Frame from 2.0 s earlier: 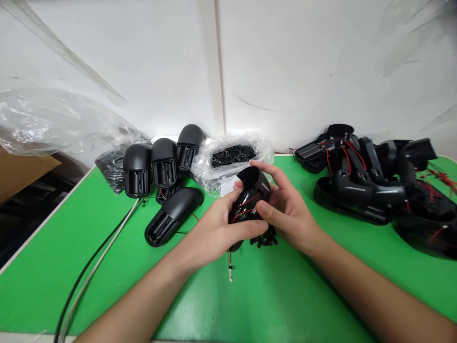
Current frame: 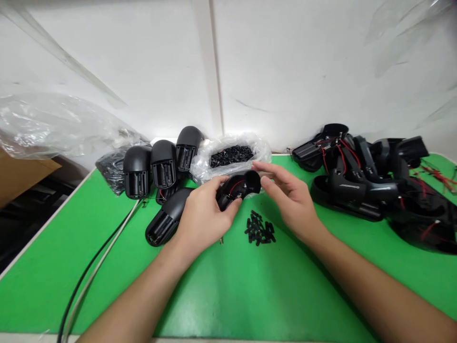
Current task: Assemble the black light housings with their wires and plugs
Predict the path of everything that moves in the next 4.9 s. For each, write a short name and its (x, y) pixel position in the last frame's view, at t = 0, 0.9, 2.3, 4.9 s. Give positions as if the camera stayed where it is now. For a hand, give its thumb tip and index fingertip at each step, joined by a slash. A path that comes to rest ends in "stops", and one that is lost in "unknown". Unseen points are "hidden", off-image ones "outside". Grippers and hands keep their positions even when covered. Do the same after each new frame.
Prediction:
black light housing with red wire: (238, 190) (246, 192) (238, 208) (83, 223)
black light housing with red wire: (351, 190) (351, 190) (351, 190) (363, 165)
left hand: (242, 199)/(234, 182) (239, 205)/(242, 182) (248, 212)/(239, 206) (372, 170)/(338, 157)
right hand: (261, 181)/(252, 166) (257, 190)/(252, 190) (254, 191)/(242, 171) unknown

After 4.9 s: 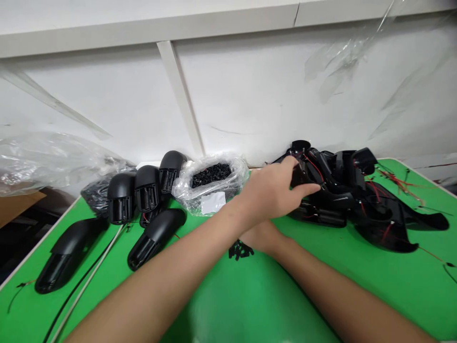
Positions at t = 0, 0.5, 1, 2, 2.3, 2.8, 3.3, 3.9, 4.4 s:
black light housing with red wire: (311, 183) (207, 199) (206, 207) (186, 210) (185, 211) (187, 211) (194, 216) (199, 219) (205, 222)
small black plug: hidden hidden hidden hidden hidden (234, 232) (229, 209) (223, 213) (224, 211)
left hand: (320, 186)/(298, 174) (176, 180)/(194, 195) (198, 190)/(200, 185) (199, 191)/(195, 193) (203, 206)/(194, 193) (205, 211)/(195, 195) (210, 214)/(200, 200) (217, 216)/(208, 201) (223, 221)/(214, 204)

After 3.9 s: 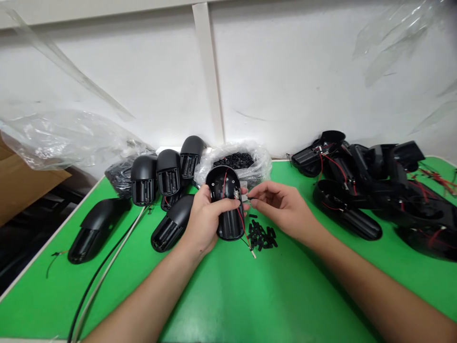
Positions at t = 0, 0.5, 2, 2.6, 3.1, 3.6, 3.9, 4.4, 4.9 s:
black light housing with red wire: (226, 202) (233, 206) (231, 206) (232, 207) (232, 211) (239, 220) stops
left hand: (245, 201)/(232, 186) (251, 206)/(238, 189) (245, 204)/(235, 188) (248, 206)/(237, 187) (246, 209)/(234, 195) (250, 222)/(251, 206) (268, 240)/(264, 203) (278, 256)/(270, 218) (274, 254)/(270, 214)
right hand: (249, 203)/(247, 198) (252, 201)/(251, 193) (245, 209)/(248, 199) (243, 211)/(248, 202) (247, 211)/(253, 201) (248, 219)/(240, 178) (248, 228)/(240, 181) (249, 241)/(242, 186) (250, 242)/(244, 188)

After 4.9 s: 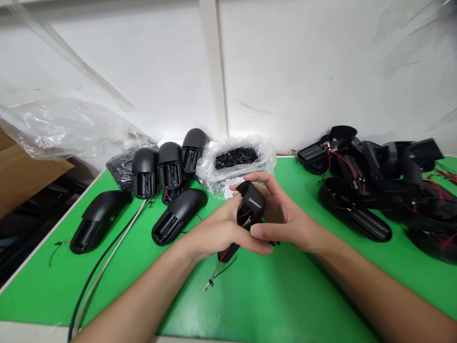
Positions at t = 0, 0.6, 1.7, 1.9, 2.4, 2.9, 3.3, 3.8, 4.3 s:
black light housing with red wire: (243, 215) (242, 211) (242, 212) (242, 212) (240, 219) (240, 218) (241, 200) (242, 199) (249, 196)
left hand: (277, 252)/(274, 210) (273, 242)/(274, 206) (275, 244)/(271, 210) (274, 242)/(271, 208) (267, 231)/(264, 202) (260, 223)/(257, 203) (253, 213)/(248, 184) (237, 210)/(247, 187) (237, 215)/(246, 189)
right hand: (253, 239)/(247, 183) (247, 226)/(241, 177) (247, 223)/(241, 178) (247, 222)/(242, 177) (258, 214)/(246, 170) (257, 214)/(246, 169) (259, 197)/(255, 166) (253, 195)/(247, 190) (255, 194)/(253, 195)

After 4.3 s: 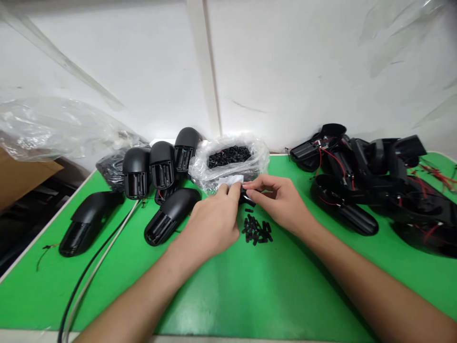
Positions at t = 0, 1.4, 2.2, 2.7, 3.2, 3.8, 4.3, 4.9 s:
black light housing with red wire: (241, 194) (224, 191) (224, 191) (208, 191) (207, 191) (196, 184) (201, 185) (236, 184)
left hand: (230, 214)/(239, 187) (231, 200)/(231, 184) (227, 178)/(228, 175) (204, 167)/(235, 179) (196, 169)/(243, 172) (186, 164)/(230, 160) (195, 166)/(233, 163) (246, 208)/(235, 174)
right hand: (247, 192)/(246, 193) (252, 192)/(245, 178) (250, 193)/(243, 179) (246, 197)/(237, 176) (253, 191)/(241, 171) (250, 207)/(241, 197) (246, 212)/(243, 206) (244, 211)/(247, 209)

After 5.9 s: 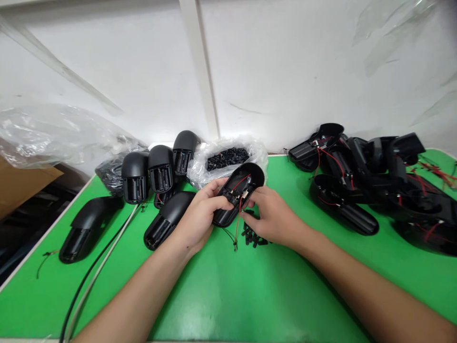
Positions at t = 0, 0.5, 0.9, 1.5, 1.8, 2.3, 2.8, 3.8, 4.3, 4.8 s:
black light housing with red wire: (238, 192) (238, 193) (238, 193) (224, 183) (210, 177) (212, 179) (217, 183) (230, 186) (218, 188) (246, 192)
small silver metal piece: hidden hidden hidden hidden (253, 187) (251, 185) (253, 184) (263, 190) hidden hidden
left hand: (235, 206)/(237, 185) (234, 205)/(236, 186) (234, 205)/(236, 187) (223, 193)/(222, 177) (204, 187)/(206, 182) (207, 188)/(207, 185) (215, 191)/(219, 179) (231, 187)/(234, 183) (219, 175)/(240, 184) (246, 189)/(244, 181)
right hand: (243, 214)/(242, 210) (243, 214)/(242, 209) (243, 215)/(243, 210) (243, 209)/(245, 210) (252, 185)/(259, 181) (254, 185)/(254, 178) (252, 189)/(253, 186) (264, 186)/(264, 185) (261, 180)/(258, 173) (246, 185)/(248, 191)

